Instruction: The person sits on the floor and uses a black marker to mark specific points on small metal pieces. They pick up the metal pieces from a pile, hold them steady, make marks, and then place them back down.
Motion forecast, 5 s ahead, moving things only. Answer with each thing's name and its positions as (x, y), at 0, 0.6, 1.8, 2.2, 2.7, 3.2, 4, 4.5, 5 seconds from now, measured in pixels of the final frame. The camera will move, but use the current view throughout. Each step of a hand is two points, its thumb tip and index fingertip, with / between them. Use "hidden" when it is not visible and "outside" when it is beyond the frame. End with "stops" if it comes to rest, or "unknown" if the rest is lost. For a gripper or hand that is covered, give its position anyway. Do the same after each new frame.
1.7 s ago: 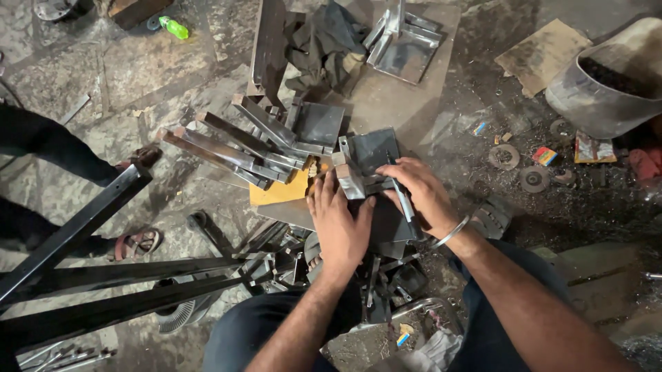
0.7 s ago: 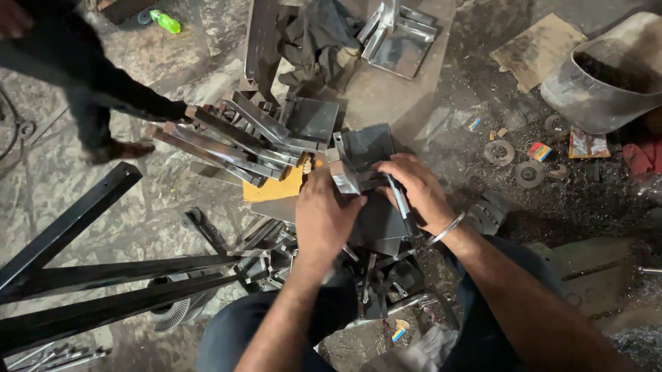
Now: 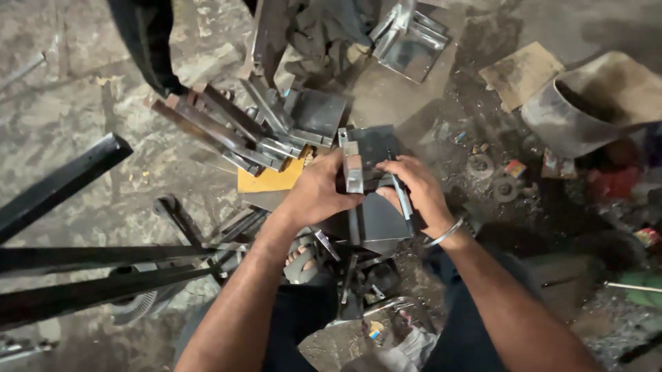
black and white marker pen: (400, 190) (442, 168) (439, 160) (438, 160) (438, 160) (430, 185) (376, 230) (381, 227) (398, 235)
steel corner bracket with drilled holes: (369, 150) (364, 155) (359, 150) (360, 149) (360, 148) (368, 159) (282, 156) (229, 200) (236, 254)
steel corner bracket with square plate: (379, 214) (370, 216) (366, 209) (367, 209) (367, 208) (371, 219) (365, 202) (379, 201) (390, 206)
left hand: (357, 199)/(351, 163) (352, 203)/(345, 155) (346, 200)/(340, 155) (347, 199)/(341, 155) (348, 198)/(341, 153) (363, 191)/(354, 141) (214, 119)/(265, 122) (74, 130)/(150, 142) (220, 235)/(222, 248)
right hand: (381, 191)/(382, 166) (406, 169)/(405, 159) (401, 177)/(403, 170) (402, 177)/(402, 170) (402, 177)/(403, 170) (399, 168)/(400, 148) (354, 221)/(373, 187) (362, 215)/(376, 185) (376, 221)/(392, 194)

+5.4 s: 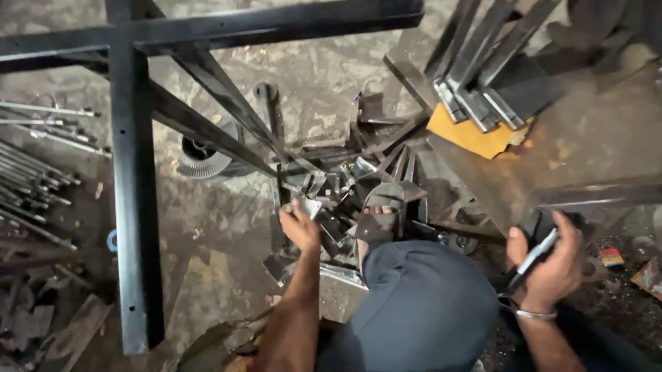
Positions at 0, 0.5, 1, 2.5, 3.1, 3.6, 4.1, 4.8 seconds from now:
black and white marker pen: (533, 258) (551, 259) (563, 258) (553, 247) (526, 244) (601, 267) (596, 263) (598, 249)
steel corner bracket with drilled holes: (305, 209) (280, 231) (277, 244) (301, 209) (330, 204) (499, 221) outside outside
steel corner bracket with square plate: (553, 219) (562, 216) (562, 210) (566, 204) (564, 210) (561, 228) stops
left hand: (296, 199)/(294, 207) (264, 243)/(267, 251) (278, 260)/(266, 269) (296, 210)/(292, 216) (297, 187)/(296, 197) (533, 77)/(511, 111) outside/(659, 93) outside
right hand: (513, 231)/(553, 222) (530, 240)/(570, 229) (543, 232)/(581, 221) (536, 226)/(571, 214) (514, 217)/(559, 203) (597, 239)/(640, 232) (598, 234)/(628, 226) (583, 224)/(632, 211)

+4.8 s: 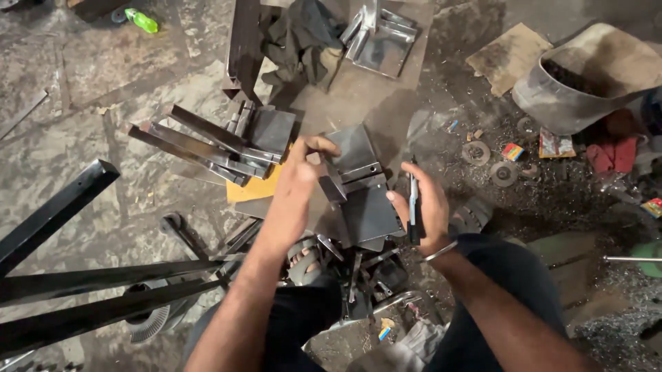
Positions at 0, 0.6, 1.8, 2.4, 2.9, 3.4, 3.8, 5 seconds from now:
steel corner bracket with drilled holes: (349, 153) (351, 150) (352, 152) (350, 152) (349, 149) (351, 159) (356, 174) (390, 152)
left hand: (318, 168)/(332, 153) (337, 186)/(325, 157) (339, 193)/(325, 190) (342, 196)/(324, 188) (348, 195)/(334, 149) (347, 206)/(345, 177) (351, 216)/(344, 185) (383, 196)/(369, 166)
right hand: (392, 193)/(408, 164) (385, 183)/(385, 159) (384, 186)/(385, 162) (385, 186)/(386, 162) (384, 184)/(386, 160) (385, 191)/(387, 169) (387, 196)/(395, 179) (435, 151)/(435, 135)

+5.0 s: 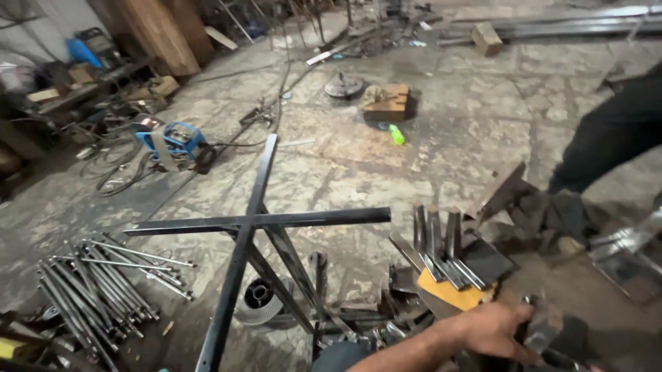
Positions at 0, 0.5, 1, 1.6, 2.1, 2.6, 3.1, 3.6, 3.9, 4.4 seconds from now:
black and white marker pen: hidden outside outside outside outside (541, 371) (587, 368) (589, 354) stops
steel corner bracket with drilled holes: (559, 333) (520, 304) (509, 302) (510, 302) (509, 302) (512, 301) (509, 294) (502, 292) stops
steel corner bracket with square plate: hidden (505, 364) (499, 363) (502, 363) (499, 365) (497, 359) (497, 349) (489, 347) stops
left hand: (529, 364)/(523, 328) (506, 342)/(514, 307) (489, 334)/(472, 308) (498, 339)/(476, 306) (492, 335)/(477, 307) (489, 333)/(500, 293) (483, 327)/(492, 284) (481, 326)/(478, 294) stops
right hand: (575, 368)/(584, 354) (521, 354)/(539, 332) (518, 352)/(531, 328) (521, 352)/(535, 328) (518, 353)/(533, 328) (515, 349)/(531, 326) (540, 342)/(541, 331) (536, 339)/(539, 337) stops

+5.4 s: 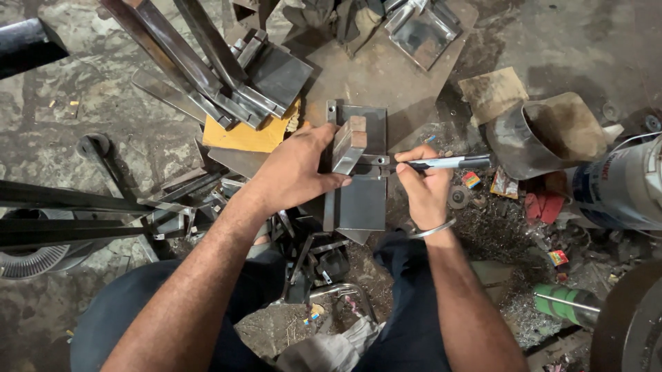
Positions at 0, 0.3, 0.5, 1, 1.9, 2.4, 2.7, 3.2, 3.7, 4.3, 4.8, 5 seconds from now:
black and white marker pen: (445, 162) (441, 163) (438, 165) (427, 186) (440, 129) (559, 191) (512, 248) (408, 230) (423, 207) (408, 206) stops
steel corner bracket with drilled holes: (359, 132) (360, 132) (359, 131) (364, 131) (372, 152) (452, 197) (426, 241) (366, 229) (372, 239) (366, 214) stops
steel corner bracket with square plate: (358, 203) (358, 202) (357, 202) (363, 202) (364, 218) (355, 211) (337, 190) (358, 158) (370, 157) (366, 151) (365, 144) (364, 143)
left hand: (345, 184)/(337, 146) (345, 184)/(335, 145) (345, 184)/(336, 143) (350, 183)/(335, 143) (364, 190)/(341, 169) (373, 171)/(353, 155) (367, 158)/(335, 137) (359, 195)/(359, 170) (368, 204)/(343, 164) (355, 212)/(323, 178) (354, 199)/(349, 186) (351, 199)/(343, 191)
right hand: (400, 166)/(402, 161) (397, 167)/(401, 162) (395, 170)/(399, 166) (400, 163)/(403, 144) (414, 118)/(401, 106) (547, 147)/(531, 143) (498, 204)/(489, 196) (398, 190)/(422, 178) (389, 214)/(409, 167) (383, 197)/(398, 175) (384, 196)/(398, 175) (385, 192)/(400, 173)

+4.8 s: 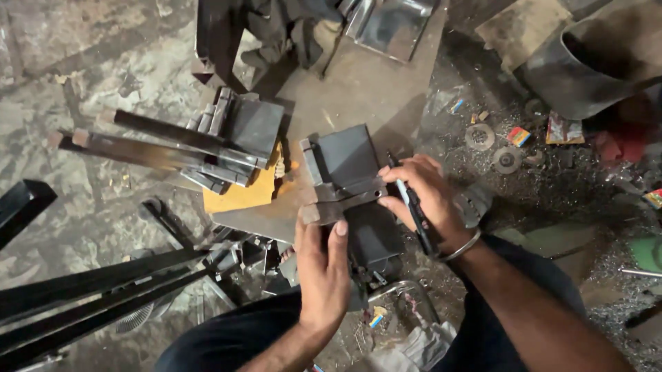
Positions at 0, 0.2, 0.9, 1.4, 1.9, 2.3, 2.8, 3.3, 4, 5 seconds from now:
black and white marker pen: (412, 209) (414, 208) (417, 206) (416, 203) (416, 204) (415, 203) (413, 202) (419, 208) (415, 202) (437, 149)
steel corner bracket with square plate: (342, 159) (342, 158) (345, 157) (345, 157) (345, 156) (345, 157) (344, 157) (346, 155) (334, 157) (329, 157)
left hand: (338, 224)/(335, 208) (339, 222)/(333, 213) (336, 221)/(331, 211) (337, 220)/(325, 211) (336, 221)/(330, 215) (335, 221)/(326, 209) (347, 218)/(328, 208) (344, 214)/(328, 205) (331, 220)/(304, 166) (327, 223)/(311, 177)
right hand: (384, 200)/(389, 178) (384, 196)/(390, 176) (386, 195)/(394, 175) (387, 195)/(393, 174) (387, 196)/(393, 175) (385, 196)/(393, 175) (385, 195)/(389, 175) (385, 193)/(390, 171) (381, 193)/(382, 168) (390, 174)/(389, 170)

